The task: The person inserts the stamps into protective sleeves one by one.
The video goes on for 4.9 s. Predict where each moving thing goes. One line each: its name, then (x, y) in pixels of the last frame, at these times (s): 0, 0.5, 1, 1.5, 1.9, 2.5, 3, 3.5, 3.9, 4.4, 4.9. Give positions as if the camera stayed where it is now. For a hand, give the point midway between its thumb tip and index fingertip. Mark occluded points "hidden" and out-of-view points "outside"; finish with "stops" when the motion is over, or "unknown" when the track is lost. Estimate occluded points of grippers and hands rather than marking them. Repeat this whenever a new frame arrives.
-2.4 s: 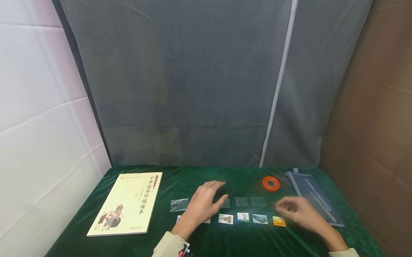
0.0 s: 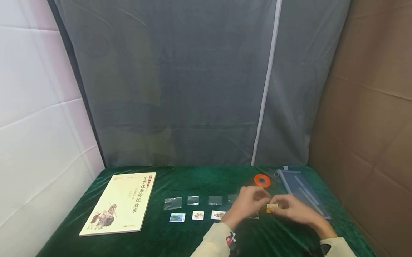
yellow-orange stamp: (272, 208) (262, 202) (251, 194) (242, 193) (238, 198) (239, 195) (239, 196) (238, 197) (238, 198) stops
clear plastic sleeve: (268, 200) (246, 200) (236, 192) (226, 193) (226, 195) (226, 198) stops
left hand: (260, 197) (239, 195) (229, 193) (218, 194) (219, 195) (219, 198) stops
right hand: (260, 208) (249, 201) (239, 191) (231, 191) (228, 195) (230, 194) (231, 196) (230, 197) stops

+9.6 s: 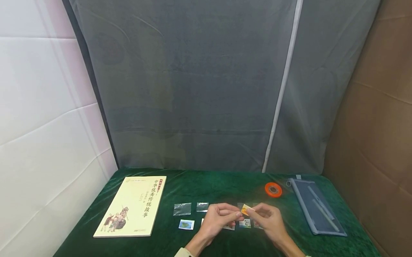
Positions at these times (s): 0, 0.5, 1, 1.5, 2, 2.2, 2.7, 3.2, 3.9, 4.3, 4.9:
yellow-orange stamp: (247, 210) (246, 212) (245, 214) (243, 214) (242, 213) (242, 214) (241, 214) (242, 215) (246, 216) (258, 213) (277, 222)
clear plastic sleeve: (236, 212) (235, 211) (237, 212) (237, 212) (238, 212) (238, 213) (240, 214) (241, 215) (245, 215) (258, 213) (276, 222)
left hand: (232, 210) (231, 210) (233, 213) (231, 214) (232, 213) (232, 214) (234, 213) (234, 213) (237, 214) (246, 209) (260, 218)
right hand: (239, 210) (238, 212) (238, 215) (239, 212) (238, 213) (238, 214) (237, 216) (238, 215) (239, 210) (252, 209) (265, 213)

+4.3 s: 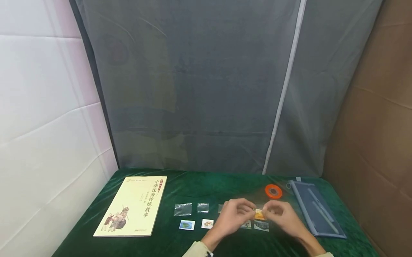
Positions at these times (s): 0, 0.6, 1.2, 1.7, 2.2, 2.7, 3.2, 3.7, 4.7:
yellow-orange stamp: (259, 214) (276, 223) stops
clear plastic sleeve: (258, 213) (276, 223) (277, 224) stops
blue-grey stamp: (261, 226) (261, 226) (261, 226) (261, 226) (261, 224) (262, 224) (264, 218) (254, 210) (242, 214)
clear plastic sleeve: (261, 206) (261, 206) (261, 206) (261, 206) (261, 206) (261, 208) (259, 206) (244, 208) (221, 218)
left hand: (247, 210) (261, 219) (264, 223) (261, 218) (247, 205) (249, 205) (246, 202) (231, 204) (214, 212)
right hand: (252, 210) (265, 214) (264, 219) (263, 218) (252, 223) (254, 223) (254, 217) (244, 208) (235, 217)

